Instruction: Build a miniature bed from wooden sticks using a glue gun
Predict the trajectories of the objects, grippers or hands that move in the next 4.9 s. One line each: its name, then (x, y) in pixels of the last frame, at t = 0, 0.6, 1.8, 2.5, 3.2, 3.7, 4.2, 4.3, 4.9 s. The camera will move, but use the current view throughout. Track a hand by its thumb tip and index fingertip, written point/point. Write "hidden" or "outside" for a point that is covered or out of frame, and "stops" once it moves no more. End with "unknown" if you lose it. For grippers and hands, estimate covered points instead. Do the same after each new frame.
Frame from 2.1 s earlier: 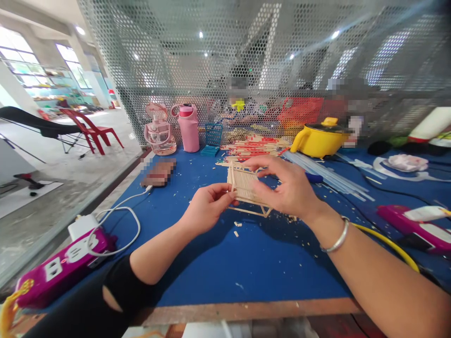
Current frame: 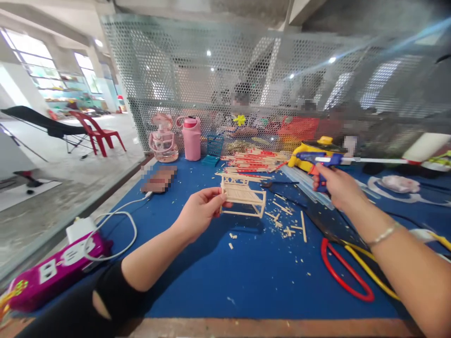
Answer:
miniature wooden stick bed: (242, 195) (233, 188) (234, 191) (233, 188) stops
blue hot glue gun: (319, 163) (269, 181) (280, 182) (260, 197) (254, 195) (253, 194) (256, 194) stops
left hand: (231, 194)/(232, 196) (226, 187)/(226, 189) (224, 202)/(224, 195) (226, 200)/(217, 188) stops
right hand: (312, 167)/(313, 175) (269, 189)/(265, 202) (275, 190)/(269, 197) (257, 207)/(253, 200) (255, 206)/(254, 205) (256, 205)/(268, 221) (257, 205)/(264, 216) (258, 204)/(261, 214) (258, 203)/(266, 216)

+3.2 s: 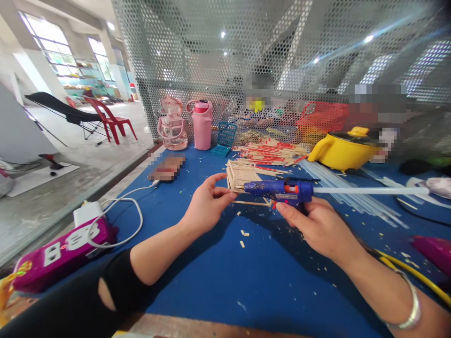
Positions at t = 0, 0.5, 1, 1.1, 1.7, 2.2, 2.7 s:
right hand: (276, 203)/(273, 202) (277, 203)/(292, 222) (279, 202)/(286, 216) (279, 201)/(282, 213) (280, 201)/(287, 216) (280, 201)/(296, 220) unknown

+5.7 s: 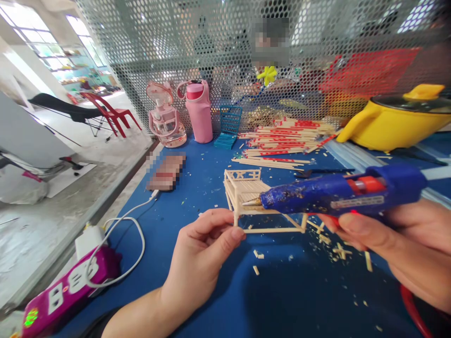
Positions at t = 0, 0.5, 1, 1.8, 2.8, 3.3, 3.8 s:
left hand: (244, 229)/(243, 220) (243, 227)/(241, 217) (237, 225)/(232, 211) (238, 221)/(234, 209) (241, 224)/(236, 211) stops

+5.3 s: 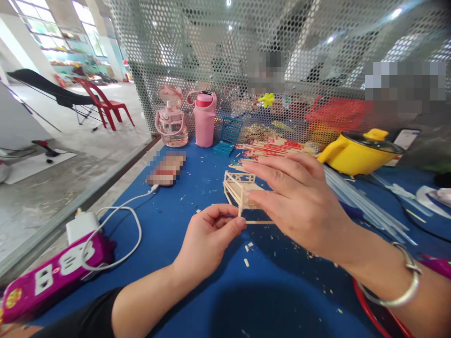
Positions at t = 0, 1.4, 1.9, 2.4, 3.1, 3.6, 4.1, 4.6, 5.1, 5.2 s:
miniature wooden stick bed: (245, 196) (256, 193) (251, 197) (249, 200) (250, 200) (248, 201) (247, 200) (249, 200) (251, 205) (251, 205)
left hand: (248, 219)/(240, 213) (238, 205)/(231, 203) (232, 204)/(215, 171) (235, 204)/(213, 171) (234, 209)/(216, 175) (232, 204)/(215, 176) (237, 208)/(217, 175) (242, 216)/(230, 190) (237, 212)/(238, 198) (236, 211)/(238, 198)
right hand: (260, 198)/(253, 199) (268, 195)/(261, 187) (265, 200)/(257, 202) (262, 205)/(256, 208) (263, 203)/(256, 204) (261, 207)/(255, 209) (238, 202)/(236, 209) (240, 202)/(244, 212) stops

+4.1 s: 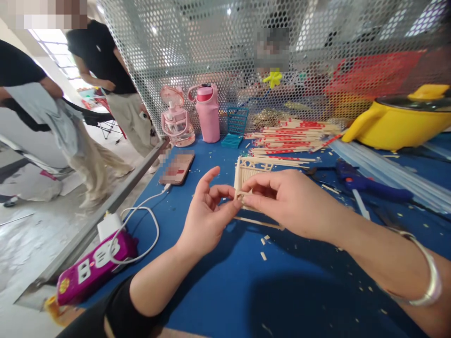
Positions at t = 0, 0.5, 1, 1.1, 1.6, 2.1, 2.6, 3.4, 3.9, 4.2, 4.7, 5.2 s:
miniature wooden stick bed: (254, 191) (257, 191) (259, 196) (258, 196) (256, 198) (256, 195) (255, 195) (267, 199) (314, 217) (338, 243) (342, 267) (338, 267)
left hand: (243, 200)/(221, 169) (250, 208)/(236, 183) (244, 204)/(245, 190) (243, 204)/(244, 190) (240, 200)/(242, 188) (240, 199)/(241, 185) (239, 198)/(240, 185) (232, 194)/(230, 183) (243, 194)/(236, 190) (327, 215)/(289, 173) (342, 259)/(317, 214) (342, 264)/(324, 218)
right hand: (244, 194)/(243, 201) (246, 193)/(253, 204) (248, 193)/(255, 204) (246, 192)/(254, 204) (241, 194)/(246, 204) (239, 193)/(241, 197) (241, 196)/(240, 186) (256, 188)/(240, 157) (326, 186)/(325, 157) (376, 223)/(388, 183) (363, 252)/(374, 175) (351, 246)/(374, 185)

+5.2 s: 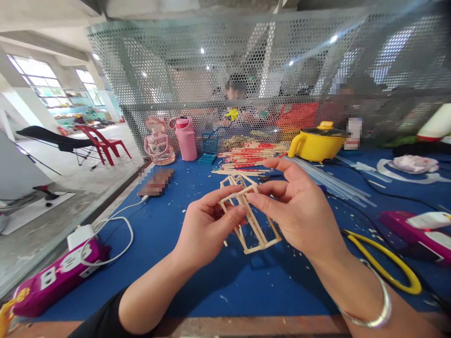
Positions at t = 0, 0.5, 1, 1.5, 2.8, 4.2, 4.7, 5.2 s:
miniature wooden stick bed: (249, 213) (248, 214) (247, 214) (246, 213) (245, 213) (234, 200) stops
left hand: (247, 208)/(244, 189) (247, 209)/(244, 190) (246, 210)/(246, 191) (245, 207)/(243, 190) (244, 205)/(241, 188) (228, 190)/(222, 174) (230, 191)/(223, 175) (231, 192)/(225, 176)
right hand: (249, 196)/(262, 166) (246, 196)/(261, 167) (245, 194)/(259, 164) (252, 190)/(260, 160) (252, 189)/(263, 163) (305, 170)/(305, 169) unknown

